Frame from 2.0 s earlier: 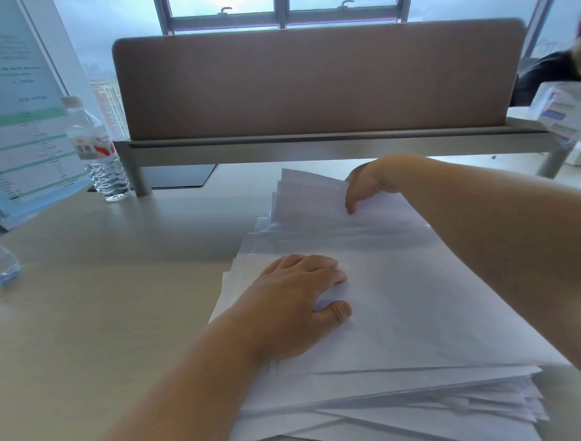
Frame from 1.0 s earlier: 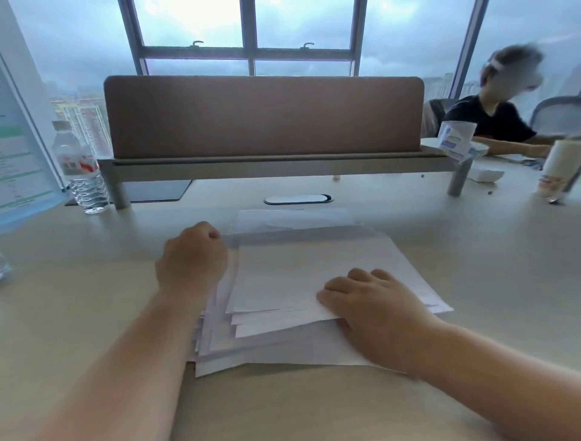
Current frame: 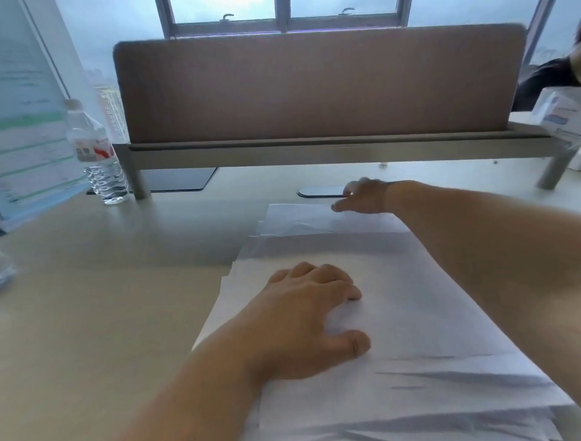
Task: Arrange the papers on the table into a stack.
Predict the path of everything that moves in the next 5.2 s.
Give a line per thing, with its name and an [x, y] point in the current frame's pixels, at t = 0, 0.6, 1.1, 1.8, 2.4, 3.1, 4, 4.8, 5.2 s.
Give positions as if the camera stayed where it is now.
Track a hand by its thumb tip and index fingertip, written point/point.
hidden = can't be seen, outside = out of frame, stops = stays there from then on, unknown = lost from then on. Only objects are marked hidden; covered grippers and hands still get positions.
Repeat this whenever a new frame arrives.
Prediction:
stack of white paper sheets: [372, 318] [379, 325] [380, 310] [372, 328] [374, 348] [364, 318] [361, 314] [371, 312] [376, 316]
left hand: [369, 335]/[362, 286] [366, 336]/[361, 293] [363, 335]/[359, 294] [356, 338]/[348, 302] [332, 276]/[329, 270] [400, 434]/[441, 315] outside/[450, 343] outside/[426, 336] outside/[409, 324]
right hand: [332, 208]/[347, 199] [348, 226]/[356, 216] [357, 205]/[356, 197] [427, 249]/[410, 244] [430, 392]/[402, 343] [342, 209]/[354, 218] [354, 216]/[353, 223] [354, 210]/[358, 217] [350, 240]/[365, 241]

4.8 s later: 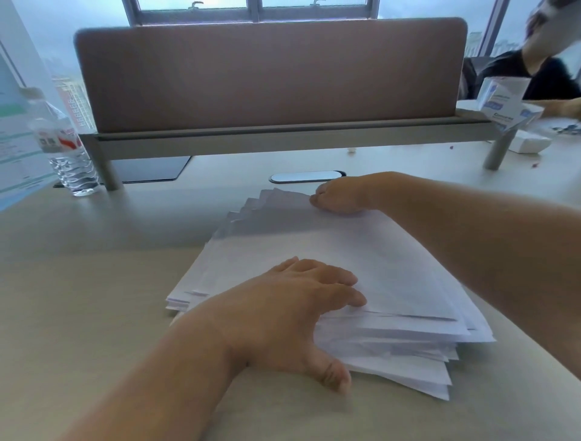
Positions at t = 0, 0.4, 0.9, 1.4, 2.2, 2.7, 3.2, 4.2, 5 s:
stack of white paper sheets: [331, 277] [334, 280] [340, 284] [342, 281] [339, 279] [338, 279] [336, 278] [350, 271] [338, 228]
left hand: [356, 381]/[371, 289] [349, 373]/[359, 281] [341, 383]/[360, 286] [343, 384]/[365, 285] [345, 380]/[365, 284] [343, 383]/[364, 286] [342, 380]/[362, 285] [228, 211]/[231, 228] [249, 202]/[275, 223]
right hand: [318, 191]/[323, 198] [313, 217]/[328, 218] [344, 231]/[338, 233] [342, 222]/[336, 233] [326, 219]/[323, 229] [320, 206]/[312, 225] [327, 225]/[319, 232] [413, 241]/[398, 245] [402, 229]/[387, 203]

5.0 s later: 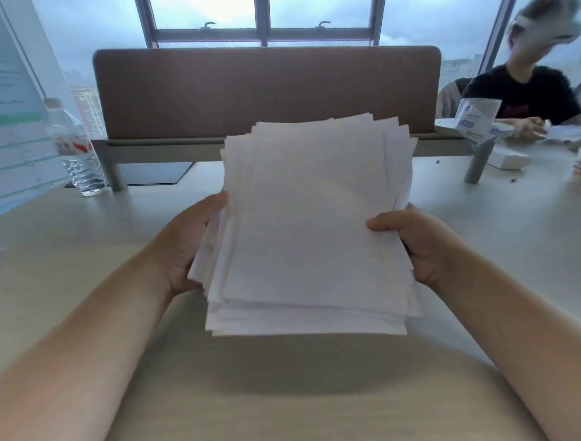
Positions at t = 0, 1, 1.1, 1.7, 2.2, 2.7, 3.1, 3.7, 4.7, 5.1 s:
stack of white paper sheets: [310, 225] [297, 284] [302, 275] [314, 67] [308, 148] [307, 146] [308, 126] [307, 128] [307, 153] [304, 156]
left hand: [232, 200]/[255, 219] [252, 239]/[250, 232] [252, 230]/[250, 220] [237, 82]/[226, 72] [267, 109]/[251, 117] [272, 119]/[255, 107] [274, 97]/[257, 83] [275, 101]/[260, 87] [278, 94]/[260, 79] [269, 88]/[243, 83]
right hand: [368, 228]/[356, 206] [352, 219]/[336, 238] [350, 224]/[335, 233] [379, 127]/[385, 100] [350, 152]/[362, 133] [349, 127]/[370, 104] [351, 103]/[371, 81] [365, 85]/[384, 71] [360, 99]/[382, 69] [361, 105]/[386, 71]

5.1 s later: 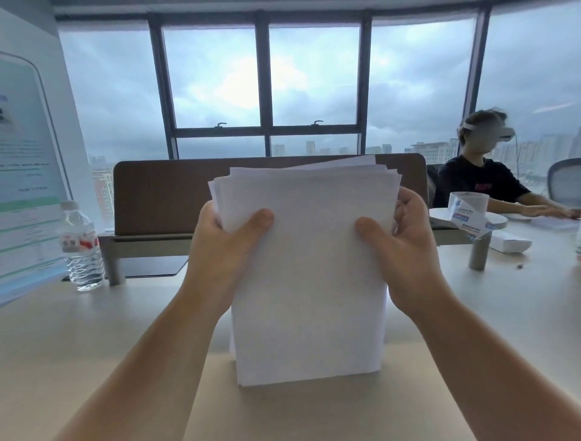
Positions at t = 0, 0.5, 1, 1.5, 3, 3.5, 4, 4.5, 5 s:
stack of white paper sheets: [307, 271] [309, 255] [309, 244] [307, 268] [305, 332] [301, 315] [304, 322] stops
left hand: [272, 210]/[247, 203] [264, 202]/[247, 198] [254, 190]/[248, 185] [261, 214]/[260, 223] [227, 329]/[233, 316] [204, 297]/[209, 288] [216, 302]/[210, 288] [216, 302]/[212, 297] [215, 296]/[211, 288]
right hand: [360, 221]/[380, 193] [370, 211]/[380, 192] [372, 204]/[379, 193] [360, 236]/[359, 229] [381, 320]/[375, 303] [388, 299]/[387, 290] [389, 300]/[393, 292] [388, 300]/[392, 289] [391, 298]/[397, 291]

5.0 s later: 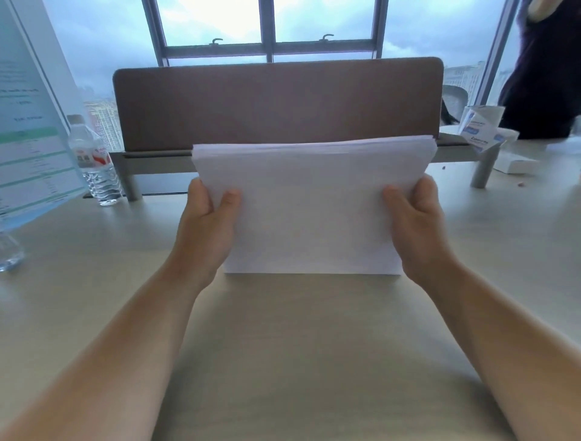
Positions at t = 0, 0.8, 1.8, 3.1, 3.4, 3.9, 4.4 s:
stack of white paper sheets: [312, 209] [291, 206] [310, 185] [324, 173] [319, 178] [259, 180] [311, 205]
left hand: [231, 187]/[226, 180] [253, 220]/[254, 214] [252, 213]/[261, 197] [245, 175]/[258, 166] [253, 185]/[266, 192] [221, 193]/[235, 193] [192, 195]/[214, 201]
right hand: [391, 189]/[397, 183] [344, 211]/[325, 218] [370, 203]/[360, 184] [397, 171]/[389, 172] [389, 185]/[379, 192] [324, 222]/[319, 221] [378, 211]/[379, 195]

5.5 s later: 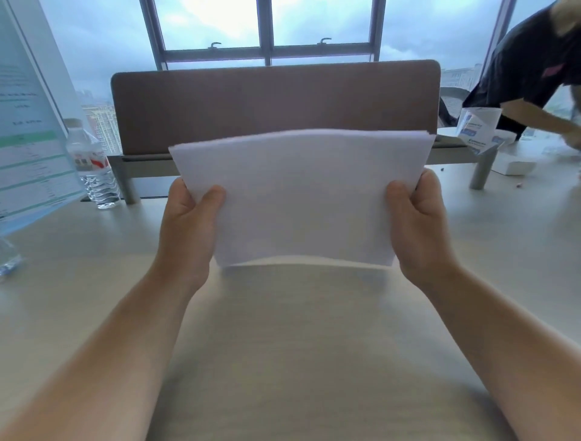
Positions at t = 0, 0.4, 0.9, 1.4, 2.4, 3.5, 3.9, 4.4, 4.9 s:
stack of white paper sheets: [304, 198] [302, 206] [303, 214] [280, 196] [305, 181] [302, 185] [241, 190] [307, 218] [304, 192]
left hand: [218, 191]/[214, 178] [213, 184]/[214, 179] [221, 196]/[223, 192] [212, 203]/[226, 203] [245, 200]/[252, 184] [224, 182]/[232, 197] [188, 199]/[206, 205] [184, 207]/[211, 221] [223, 207]/[225, 194]
right hand: [394, 185]/[396, 184] [391, 189]/[390, 188] [377, 208]/[377, 197] [350, 214]/[344, 218] [375, 197]/[368, 191] [366, 190]/[362, 186] [303, 241]/[297, 235] [370, 236]/[360, 216] [379, 211]/[377, 183]

